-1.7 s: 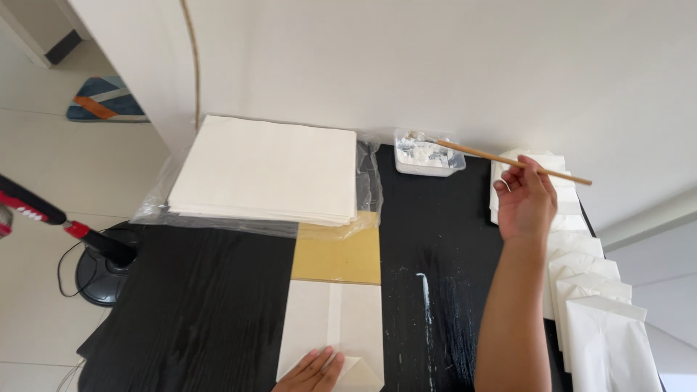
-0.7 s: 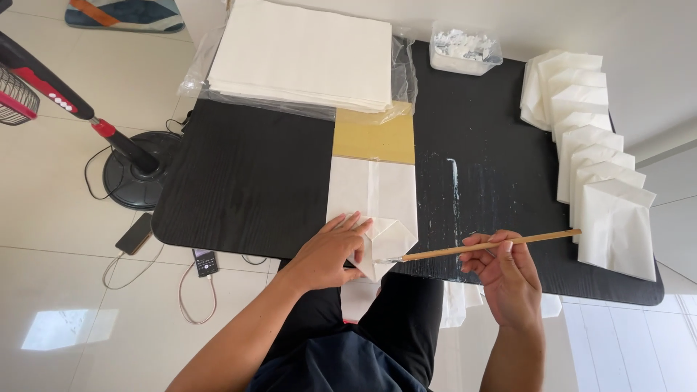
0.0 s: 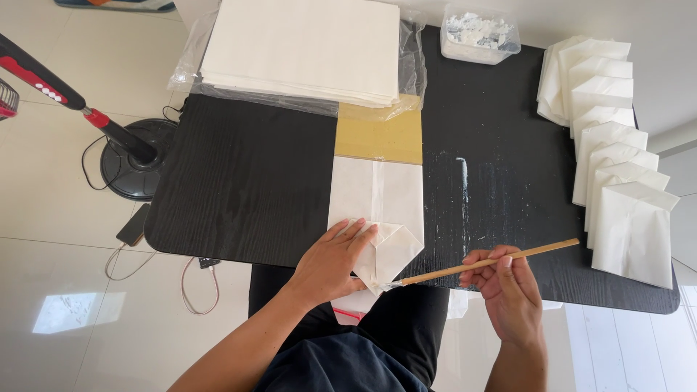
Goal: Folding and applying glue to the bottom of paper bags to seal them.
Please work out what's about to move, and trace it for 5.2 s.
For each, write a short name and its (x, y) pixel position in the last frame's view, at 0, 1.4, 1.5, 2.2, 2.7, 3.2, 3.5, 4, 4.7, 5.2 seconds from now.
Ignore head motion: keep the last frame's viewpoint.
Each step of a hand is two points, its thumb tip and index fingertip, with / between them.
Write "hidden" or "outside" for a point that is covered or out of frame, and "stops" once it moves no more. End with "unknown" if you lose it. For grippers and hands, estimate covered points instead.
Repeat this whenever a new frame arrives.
wooden glue brush: (481, 264) (482, 263) (485, 265) (484, 261) (479, 269) (493, 255) (487, 265) (489, 258) (525, 259) (524, 254)
right hand: (507, 260)/(489, 263) (486, 265)/(471, 268) (494, 267)/(477, 268) (483, 265)/(468, 268) (487, 271)/(469, 275) (495, 260)/(480, 261) (496, 266)/(479, 269) (493, 259)/(479, 260) (534, 256)/(519, 258) (507, 254)/(503, 250)

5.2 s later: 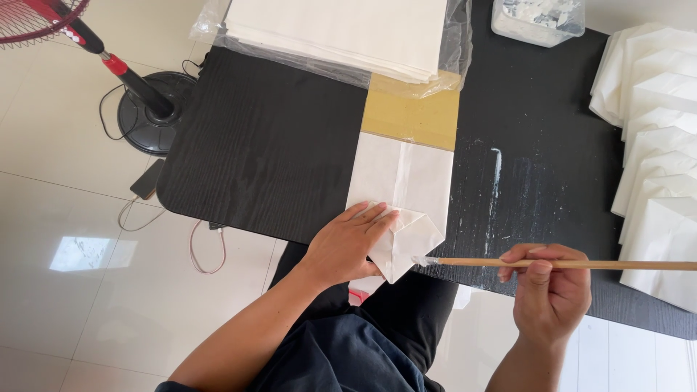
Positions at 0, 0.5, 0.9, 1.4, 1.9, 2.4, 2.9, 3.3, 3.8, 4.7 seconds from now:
wooden glue brush: (561, 264) (531, 257) (486, 239) (507, 248) (539, 256) (494, 250) (535, 262) (506, 256) (528, 264) (505, 266)
left hand: (390, 270)/(395, 213) (381, 271)/(387, 214) (378, 271)/(386, 218) stops
right hand: (541, 261)/(536, 256) (530, 257)/(525, 247) (483, 239)/(487, 235) (494, 244)/(499, 246) (528, 254)/(534, 254) (488, 248)/(492, 250) (523, 258)/(529, 261) (495, 253)/(501, 258) (521, 261)/(525, 263) (500, 265)/(504, 269)

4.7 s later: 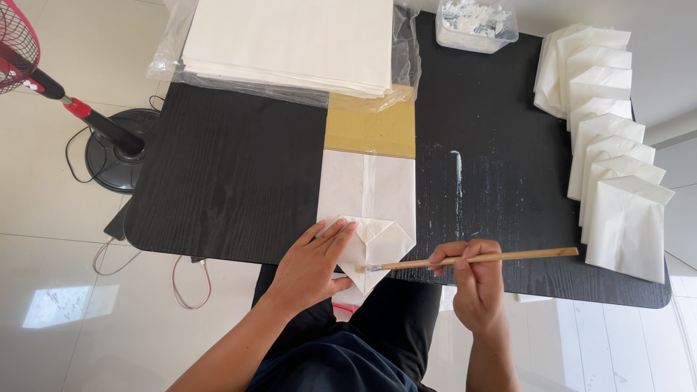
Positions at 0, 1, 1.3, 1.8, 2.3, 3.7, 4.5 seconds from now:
wooden glue brush: (468, 259) (488, 267) (476, 265) (494, 277) (491, 281) (505, 303) (510, 303)
left hand: (353, 279)/(354, 227) (349, 277)/(354, 228) (349, 276)/(354, 228) (353, 276)/(355, 229) (367, 282)/(352, 227) (361, 274)/(360, 235) (361, 276)/(357, 226)
right hand: (464, 260)/(467, 262) (478, 265)/(483, 270) (467, 264)/(469, 268) (488, 275)/(490, 279) (487, 281)/(487, 285) (477, 295)/(480, 292) (495, 301)/(490, 299)

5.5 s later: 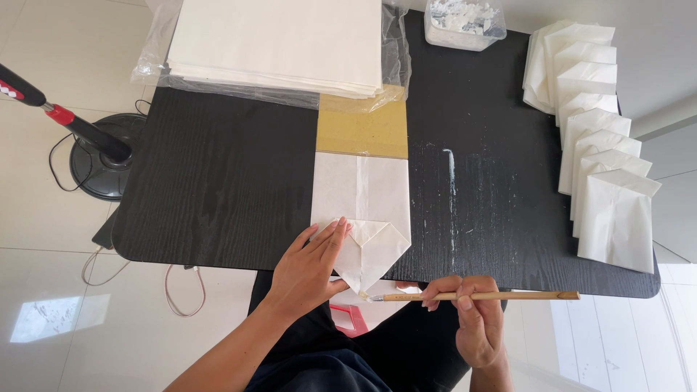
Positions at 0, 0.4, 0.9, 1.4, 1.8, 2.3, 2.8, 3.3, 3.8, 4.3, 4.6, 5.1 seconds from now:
wooden glue brush: (473, 296) (498, 307) (467, 310) (502, 332) (462, 283) (462, 271) (513, 278) (469, 264) (504, 282) (485, 283) (489, 292) (500, 291)
right hand: (466, 294)/(459, 299) (483, 303)/(477, 304) (451, 306)/(444, 307) (481, 327)/(478, 325) (451, 280)/(451, 276) (454, 267)/(455, 265) (500, 272)/(502, 268) (459, 261)/(460, 257) (492, 274)/(494, 270) (474, 280)/(476, 277) (481, 286)/(480, 281) (494, 285)/(495, 281)

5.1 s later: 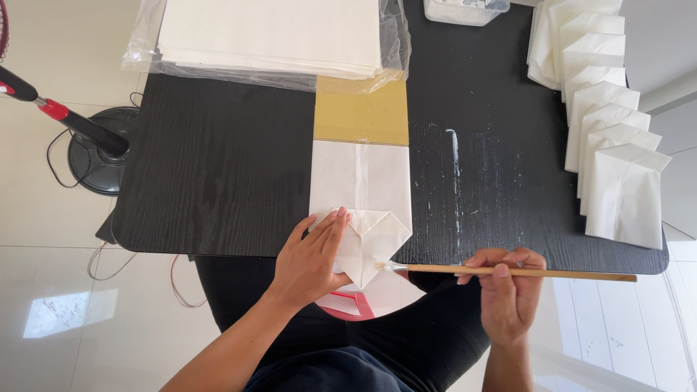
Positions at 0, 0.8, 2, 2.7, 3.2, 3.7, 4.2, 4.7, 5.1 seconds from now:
wooden glue brush: (509, 272) (513, 266) (466, 265) (489, 272) (497, 281) (510, 289) (575, 173) (504, 8) (498, 13)
left hand: (359, 267)/(345, 215) (361, 270)/(343, 215) (361, 271)/(342, 215) (361, 272)/(343, 216) (359, 271)/(344, 214) (361, 269)/(345, 213) (368, 271)/(351, 198) (371, 241)/(349, 193) (365, 237)/(361, 237)
right hand: (502, 267)/(503, 263) (502, 260)/(504, 256) (459, 260)/(459, 257) (482, 265)/(481, 262) (489, 273)/(489, 270) (502, 281)/(501, 277) (549, 158)/(556, 152) (495, 8)/outside (478, 26)/(501, 1)

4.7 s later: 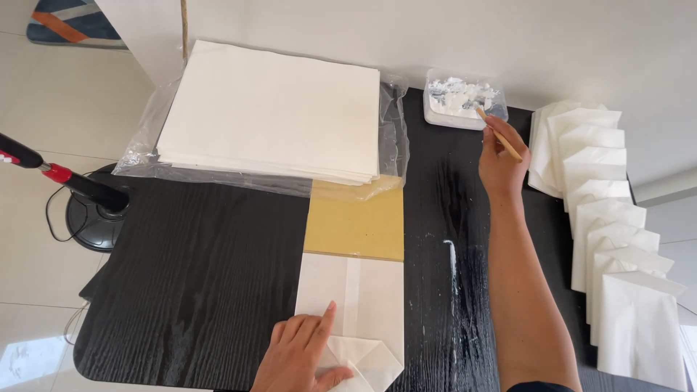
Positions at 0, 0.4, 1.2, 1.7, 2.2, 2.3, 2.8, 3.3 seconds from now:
white paper bag: (350, 321) (348, 320) (340, 341) (340, 339) (341, 338) (342, 339) (339, 370) outside
yellow cardboard template: (355, 218) (355, 218) (355, 218) (355, 218) (355, 218) (355, 218) (343, 245) (369, 237)
left hand: (355, 370)/(334, 306) (347, 366)/(343, 364) outside/(317, 372) outside/(325, 366) outside/(319, 363) outside/(319, 364) outside outside
right hand: (490, 129)/(486, 120) (474, 142)/(497, 121) (370, 369)/(384, 323) (364, 369)/(383, 329) (365, 372)/(383, 324) (365, 373)/(383, 326) (374, 373)/(390, 333) (371, 250)/(404, 225)

